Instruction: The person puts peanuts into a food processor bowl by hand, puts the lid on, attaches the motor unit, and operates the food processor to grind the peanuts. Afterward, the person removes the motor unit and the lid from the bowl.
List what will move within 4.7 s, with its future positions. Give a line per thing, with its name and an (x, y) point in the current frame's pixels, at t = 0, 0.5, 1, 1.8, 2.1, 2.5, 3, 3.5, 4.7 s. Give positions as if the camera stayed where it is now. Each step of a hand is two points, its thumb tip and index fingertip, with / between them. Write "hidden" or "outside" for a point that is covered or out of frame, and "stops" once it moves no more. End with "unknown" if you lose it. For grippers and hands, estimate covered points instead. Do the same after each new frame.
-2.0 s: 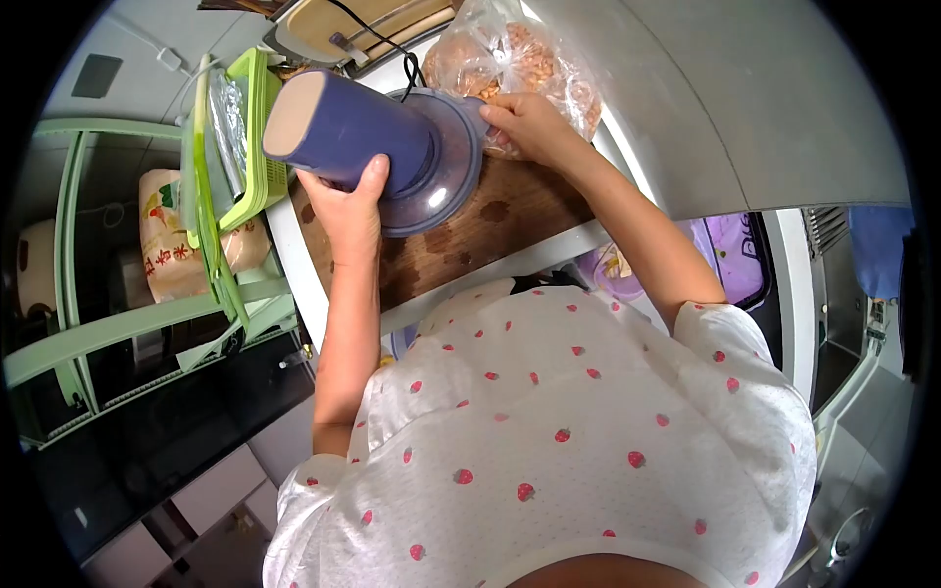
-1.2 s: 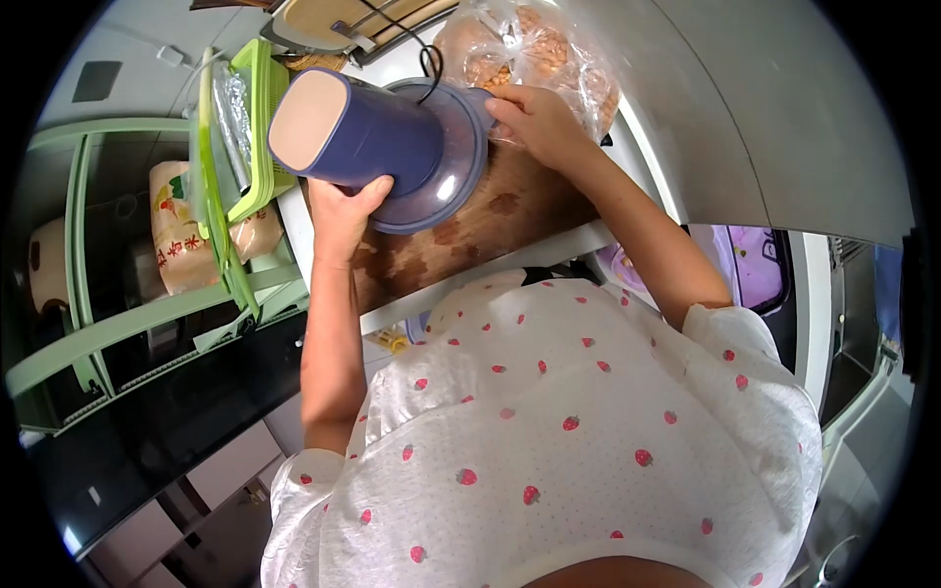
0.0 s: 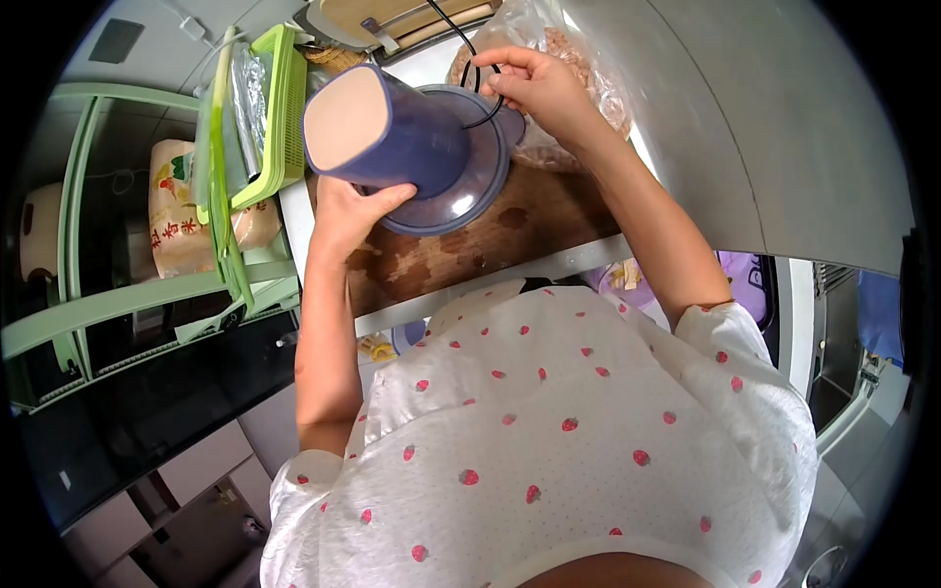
purple motor unit with beige top: (385, 129) (387, 130) (408, 133) (400, 127) (399, 122) (403, 121) (403, 127) stops
translucent purple lid: (473, 179) (470, 184) (467, 180) (459, 185) stops
left hand: (415, 186)/(389, 140) (352, 137)/(278, 65) (405, 79)/(411, 43) (402, 117)/(349, 50) (392, 151)/(400, 43) (392, 134)/(365, 43) (398, 86)/(350, 51) (409, 117)/(354, 55) (388, 176)/(390, 44)
right hand: (489, 82)/(472, 64) (518, 111)/(510, 112) (510, 113)/(515, 136) stops

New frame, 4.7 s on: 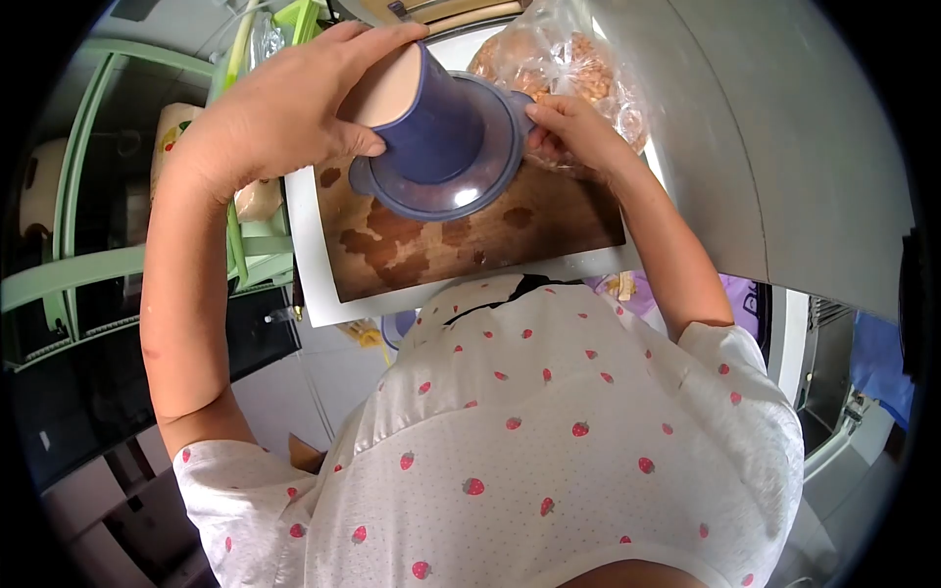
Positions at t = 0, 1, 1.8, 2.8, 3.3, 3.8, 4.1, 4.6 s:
purple motor unit with beige top: (418, 113) (437, 99) (349, 139) (430, 13) (477, 0) outside outside outside
translucent purple lid: (465, 184) (456, 183) (439, 184) (437, 145) (433, 144) (426, 136) (421, 132) (360, 114)
left hand: (403, 163)/(421, 29) (358, 169)/(367, 174) (359, 173)/(368, 155) (406, 151)/(372, 115) (393, 147)/(384, 120) (386, 130)/(354, 94) (376, 131)/(365, 105) (310, 123)/(314, 120)
right hand: (527, 108)/(531, 134) (526, 105)/(516, 110) (367, 181)/(333, 55) outside outside outside outside unknown

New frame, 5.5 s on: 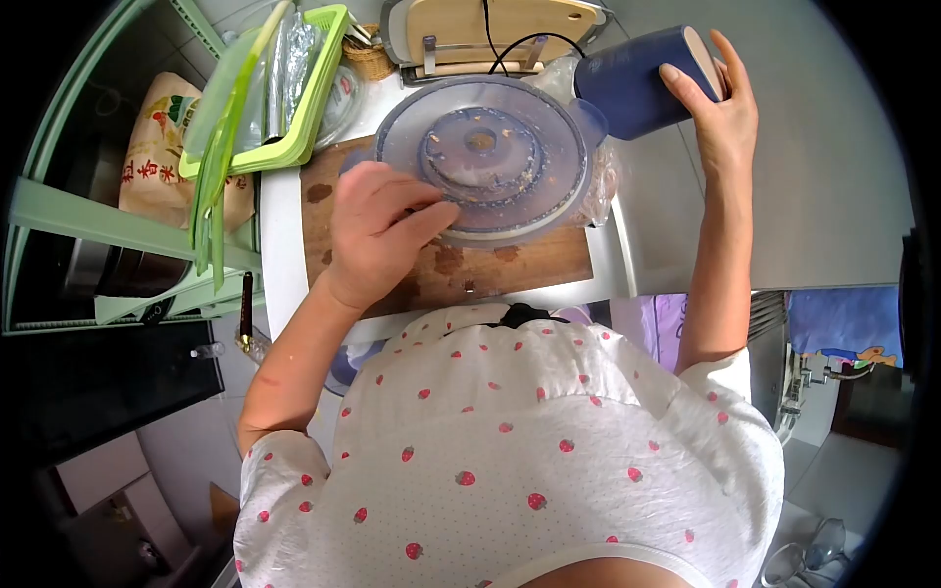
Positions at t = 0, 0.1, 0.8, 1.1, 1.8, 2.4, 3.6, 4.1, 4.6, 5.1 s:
purple motor unit with beige top: (647, 81) (646, 82) (627, 90) (621, 89) (612, 93) (612, 89) (598, 93) (582, 90) (530, 101) (457, 131)
translucent purple lid: (481, 159) (478, 155) (362, 105) (358, 118) (469, 177) (379, 173) (464, 173) (470, 171) (462, 175) (452, 204)
left hand: (432, 221)/(446, 209) (425, 221)/(442, 209) (301, 150)/(291, 136) (300, 159)/(297, 144) (420, 173)/(422, 151) (316, 190)/(322, 175) (416, 162)/(411, 143) (481, 215)/(453, 142) (472, 219)/(420, 148) (456, 219)/(402, 159)
right hand: (662, 66)/(708, 38) (663, 67)/(706, 38) (650, 74)/(696, 32) (642, 72)/(688, 31) (631, 77)/(671, 34) (633, 72)/(670, 29) (612, 77)/(650, 31) (596, 73)/(632, 24) (537, 100)/(569, 15) (459, 147)/(470, 48)

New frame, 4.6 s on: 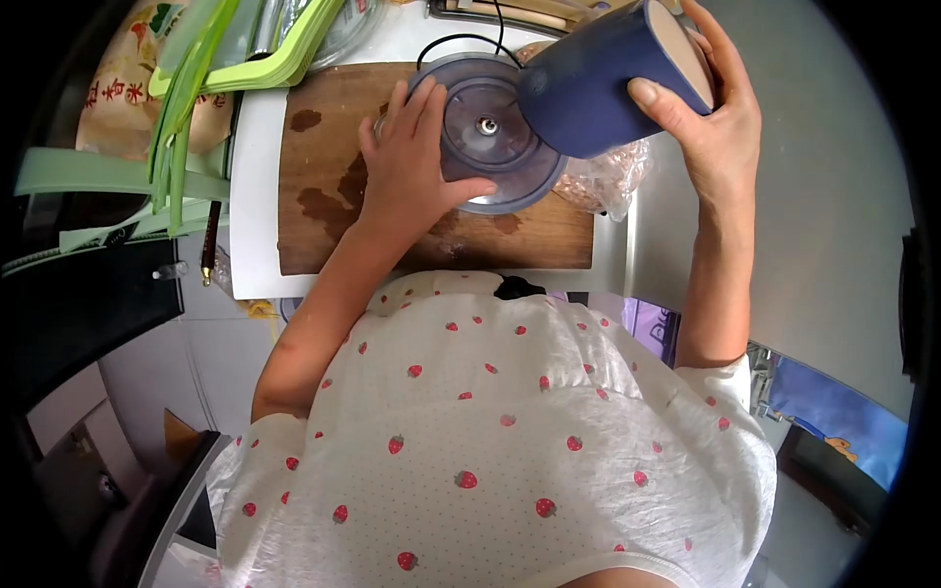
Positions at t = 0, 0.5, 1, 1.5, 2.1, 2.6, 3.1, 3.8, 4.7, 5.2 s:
purple motor unit with beige top: (612, 81) (549, 84) (525, 89) (517, 90) (515, 92) (514, 97) (516, 95) (515, 88) (475, 79) (474, 79)
translucent purple lid: (485, 135) (465, 166) (460, 168) (466, 170) (472, 171) (479, 172) (482, 172) (485, 172) (499, 173) (511, 177)
left hand: (485, 187)/(441, 92) (465, 184)/(414, 100) (463, 182)/(404, 103) unknown
right hand: (632, 89)/(687, 3) (505, 111)/outside (475, 142)/(479, 2) (459, 132)/(505, 1) (463, 156)/(477, 1) (510, 163)/(450, 23) (536, 144)/(414, 15) (528, 93)/outside (553, 120)/(545, 112) (565, 125)/(549, 114)

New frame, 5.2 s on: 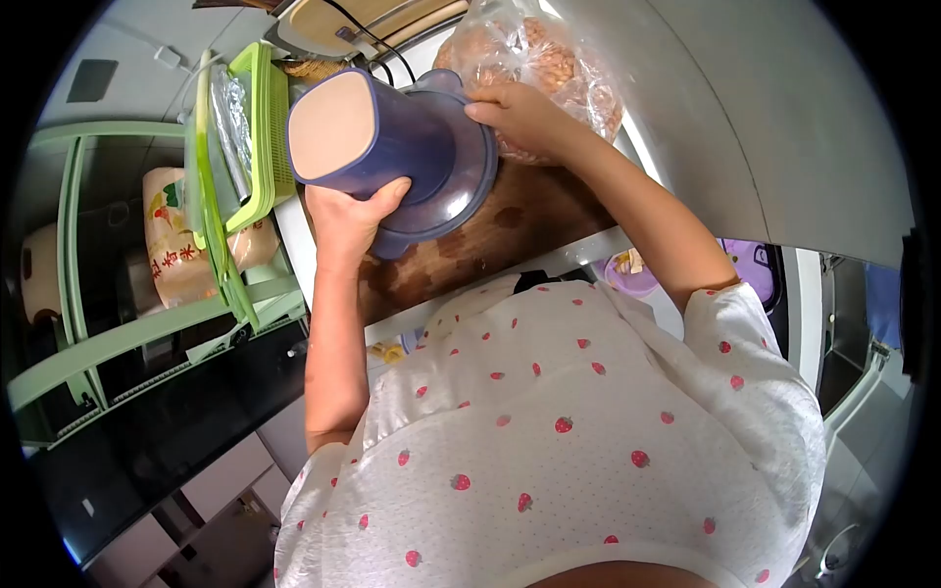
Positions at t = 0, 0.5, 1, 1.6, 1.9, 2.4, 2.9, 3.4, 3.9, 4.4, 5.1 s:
purple motor unit with beige top: (369, 135) (369, 129) (383, 126) (389, 119) (396, 127) (390, 134) (378, 128) (398, 112) (408, 113) (399, 122) (395, 129)
translucent purple lid: (456, 188) (432, 206) (419, 216) (423, 213) (452, 193) (451, 197) (450, 196) (430, 200) stops
left hand: (407, 180)/(367, 139) (399, 191)/(320, 130) (389, 193)/(344, 120) (394, 189)/(323, 111) (376, 159)/(333, 76) (381, 167)/(335, 85) (341, 230)/(341, 238) (351, 230)/(368, 243) (341, 213)/(357, 233) (340, 199)/(352, 202) (349, 187)/(350, 170)
right hand: (468, 114)/(462, 109) (430, 164)/(398, 96) (392, 181)/(371, 82) (439, 152)/(407, 83) (487, 135)/(499, 120) (495, 126)/(489, 120) (464, 78)/(472, 84) (468, 85)/(474, 89) (493, 102)/(506, 110) (487, 108)/(496, 121) (478, 119)/(470, 113)

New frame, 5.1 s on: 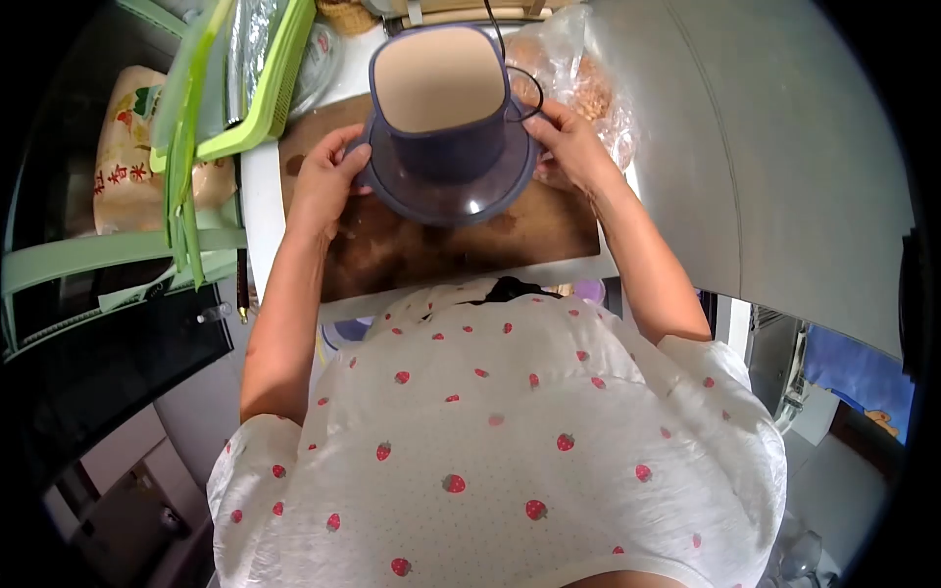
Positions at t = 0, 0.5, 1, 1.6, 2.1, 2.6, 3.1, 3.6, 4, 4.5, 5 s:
purple motor unit with beige top: (443, 103) (445, 102) (447, 90) (455, 93) (436, 117) (425, 115) (424, 123) (426, 117) (423, 110) (437, 114) (448, 114)
translucent purple lid: (450, 191) (453, 196) (454, 177) (463, 180) (460, 179) (467, 177) stops
left hand: (368, 145)/(371, 127) (385, 113)/(382, 104) (373, 110)/(373, 86) (423, 197)/(407, 95) (429, 192)/(395, 95) (433, 196)/(391, 97) (432, 197)/(391, 100) (432, 197)/(392, 100) (432, 196)/(391, 98) (429, 203)/(405, 98) (430, 198)/(406, 95)
right hand: (524, 125)/(513, 116) (512, 94)/(505, 103) (511, 86)/(508, 74) (526, 116)/(556, 63) (411, 126)/(353, 52) (408, 134)/(349, 32) (361, 138)/outside (370, 124)/(407, 45) (376, 135)/(406, 31) (464, 124)/(458, 65) (492, 144)/(462, 71)

